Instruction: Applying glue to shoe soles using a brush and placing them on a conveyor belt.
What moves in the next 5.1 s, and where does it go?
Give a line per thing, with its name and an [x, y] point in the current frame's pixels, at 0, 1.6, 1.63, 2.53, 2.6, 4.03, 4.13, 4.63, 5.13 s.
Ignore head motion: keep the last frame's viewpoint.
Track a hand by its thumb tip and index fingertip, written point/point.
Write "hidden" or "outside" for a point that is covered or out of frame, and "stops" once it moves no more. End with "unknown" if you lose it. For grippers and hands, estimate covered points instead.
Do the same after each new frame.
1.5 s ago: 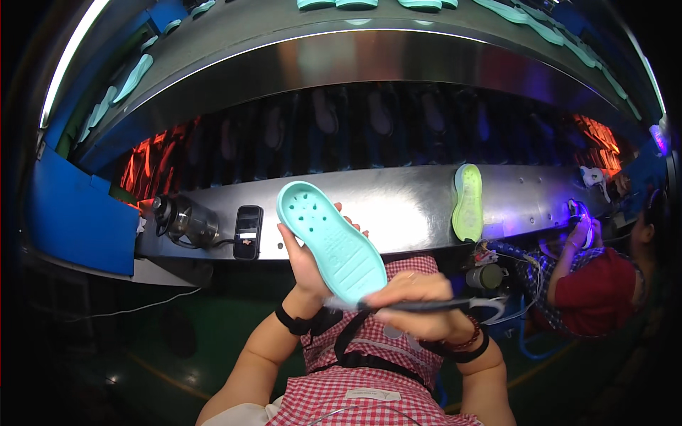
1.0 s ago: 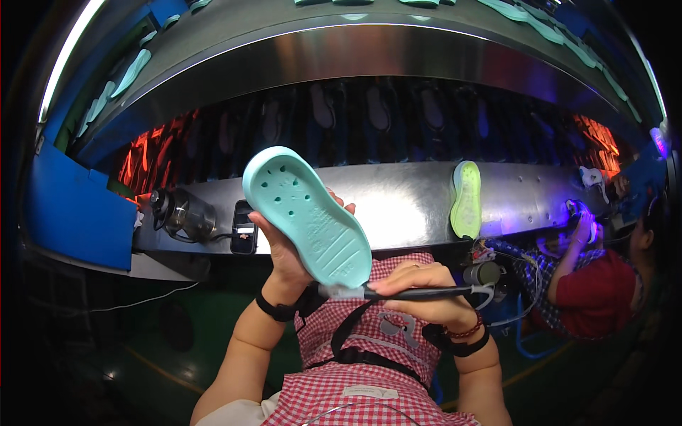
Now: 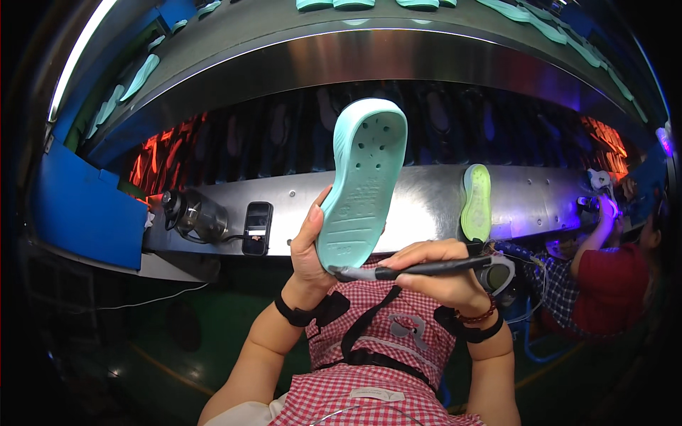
black glue brush with hose: [410, 269] [411, 259] [410, 259] [410, 272] [442, 253] [456, 248] [449, 247] [408, 226] [412, 276]
turquoise shoe sole: [360, 186] [384, 233] [383, 233] [343, 219] [314, 195] [160, 62] stops
turquoise shoe sole: [314, 3] [314, 3] [314, 3] [314, 3] [314, 3] [259, 159] [307, 210] [374, 255] [354, 247]
left hand: [312, 203]/[345, 178] [355, 229]/[378, 222] [354, 229]/[377, 222] [313, 223]/[338, 207] [268, 205]/[302, 184] [225, 177]/[279, 160] [278, 200]/[323, 197] [334, 232]/[383, 229] [317, 225]/[363, 222]
right hand: [398, 279]/[389, 262] [401, 265]/[392, 253] [400, 262]/[392, 250] [417, 277]/[408, 265] [454, 262]/[445, 249] [457, 252]/[456, 241] [450, 250]/[447, 238] [402, 227]/[398, 218] [398, 287]/[390, 273]

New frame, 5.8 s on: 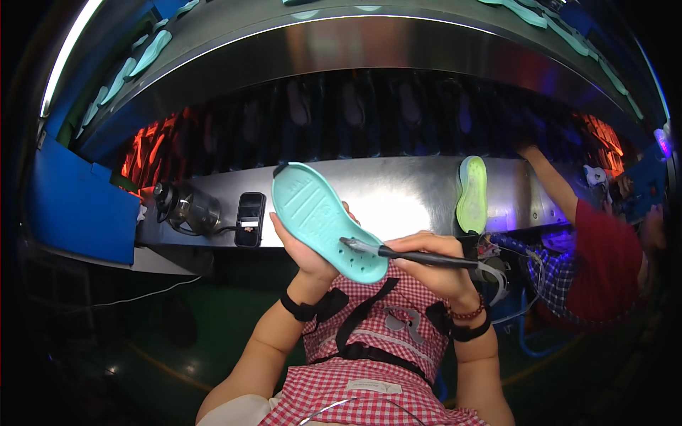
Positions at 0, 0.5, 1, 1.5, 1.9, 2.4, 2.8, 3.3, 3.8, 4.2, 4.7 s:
black glue brush with hose: [410, 256] [410, 271] [411, 268] [436, 290] [424, 279] [437, 310] [416, 256] [411, 255] [412, 301] [402, 265] [397, 266]
turquoise shoe sole: [325, 222] [321, 217] [379, 210] [385, 249] [378, 248] [350, 237] [361, 255] [349, 249] [310, 225] [315, 214] [344, 196]
left hand: [273, 214]/[330, 193] [256, 206]/[325, 182] [329, 218]/[361, 211] [357, 231]/[373, 241] [327, 233]/[357, 239] [285, 195]/[331, 209] [320, 222]/[377, 227] [298, 218]/[357, 207] [237, 220]/[306, 185] [239, 205]/[315, 174] [290, 216]/[335, 190]
right hand: [397, 263]/[393, 246] [399, 283]/[392, 267] [397, 277]/[390, 260] [425, 301]/[412, 291] [427, 296]/[417, 280] [428, 324]/[423, 306] [405, 260]/[402, 249] [394, 272]/[389, 254] [399, 318]/[390, 303] [401, 277]/[392, 261] [387, 274]/[381, 256]

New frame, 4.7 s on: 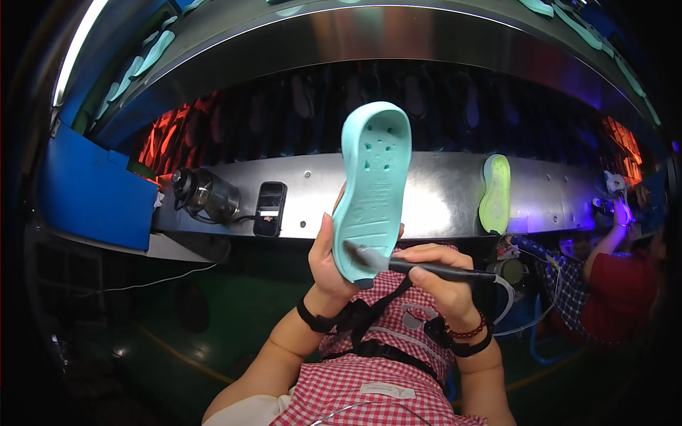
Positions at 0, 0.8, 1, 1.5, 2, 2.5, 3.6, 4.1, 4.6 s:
black glue brush with hose: [421, 268] [428, 285] [440, 289] [463, 285] [438, 244] [473, 245] [478, 231] [485, 237] [507, 236]
turquoise shoe sole: [371, 194] [410, 229] [405, 248] [394, 253] [406, 229] [355, 177] [172, 33] stops
left hand: [313, 211]/[360, 186] [379, 213]/[410, 217] [389, 229]/[411, 235] [384, 236]/[396, 241] [376, 223]/[404, 220] [310, 191]/[345, 169] outside outside outside
right hand: [410, 275]/[406, 257] [421, 299]/[410, 285] [437, 304]/[421, 294] [454, 293]/[436, 284] [440, 244]/[430, 231] [492, 260]/[484, 240] [480, 231]/[474, 223] [491, 236]/[485, 229] [506, 238]/[506, 227]

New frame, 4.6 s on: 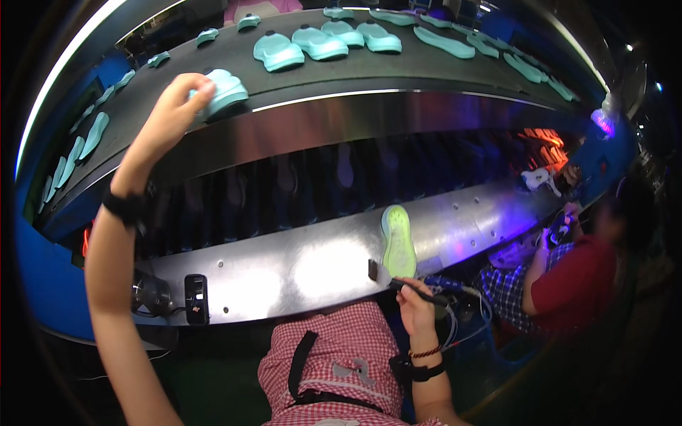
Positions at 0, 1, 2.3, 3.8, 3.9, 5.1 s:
black glue brush with hose: [405, 286] [319, 289] [321, 338] [304, 350] [308, 352] [331, 350]
turquoise shoe sole: [218, 94] [307, 309] [281, 314] [260, 286] [265, 286] [281, 322]
left hand: [209, 84]/[209, 89] [266, 296]/[300, 285] [241, 297]/[277, 291] [232, 315]/[266, 292] [234, 314]/[268, 292] [237, 319]/[267, 319]
right hand: [404, 289]/[403, 278] [308, 292]/[307, 282] [306, 348]/[298, 339] [307, 350]/[299, 338] [309, 356]/[299, 343] [331, 357]/[317, 348]

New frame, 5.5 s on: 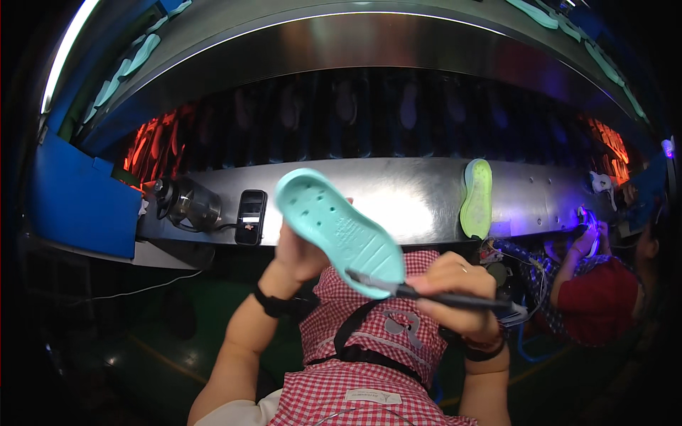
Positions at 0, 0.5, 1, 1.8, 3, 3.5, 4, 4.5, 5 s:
black glue brush with hose: [426, 294] [389, 309] [414, 273] [399, 287] [428, 295] [440, 288] [423, 241] [450, 250] [447, 242]
turquoise shoe sole: [341, 232] [338, 235] [331, 226] [356, 198] [387, 269] [365, 249] [366, 235] [274, 146] [147, 44]
left hand: [290, 198]/[344, 195] [297, 214]/[352, 208] [273, 208]/[335, 182] [310, 219]/[356, 197] [371, 250]/[386, 255] [347, 236]/[363, 234] [341, 234]/[367, 223] [218, 174]/[260, 147] outside
right hand: [414, 305]/[411, 285] [381, 301]/[376, 290] [399, 290]/[396, 273] [385, 296]/[381, 276] [422, 306]/[404, 299] [431, 297]/[419, 282] [415, 242]/[413, 230] [471, 265]/[464, 243] [455, 242]/[451, 230]

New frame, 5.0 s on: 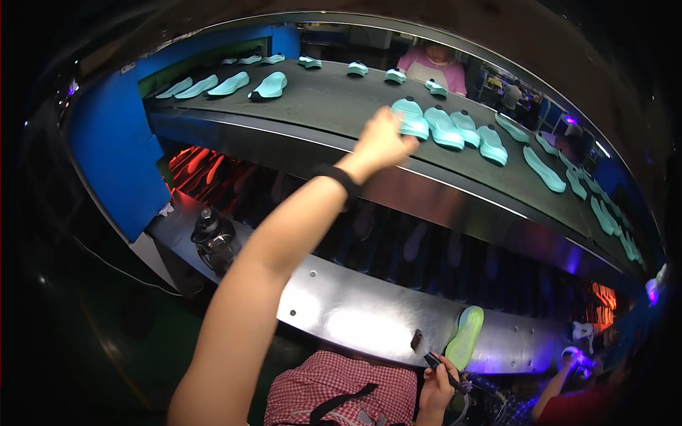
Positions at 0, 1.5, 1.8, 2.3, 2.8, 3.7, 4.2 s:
black glue brush with hose: [435, 363] [377, 361] [410, 361] [397, 388] [394, 385] [406, 392] [415, 399]
turquoise shoe sole: [410, 119] [362, 344] [365, 357] [356, 335] [353, 321] [392, 363] [374, 361]
left hand: [411, 139]/[401, 115] [337, 323]/[368, 331] [338, 325]/[378, 340] [319, 311]/[369, 322] [299, 301]/[358, 303] [372, 350]/[384, 359] [350, 337]/[364, 351]
right hand: [442, 364]/[441, 355] [369, 361]/[370, 350] [405, 363]/[404, 354] [384, 389]/[385, 376] [385, 392]/[384, 379] [398, 402]/[394, 391] [405, 407]/[403, 397]

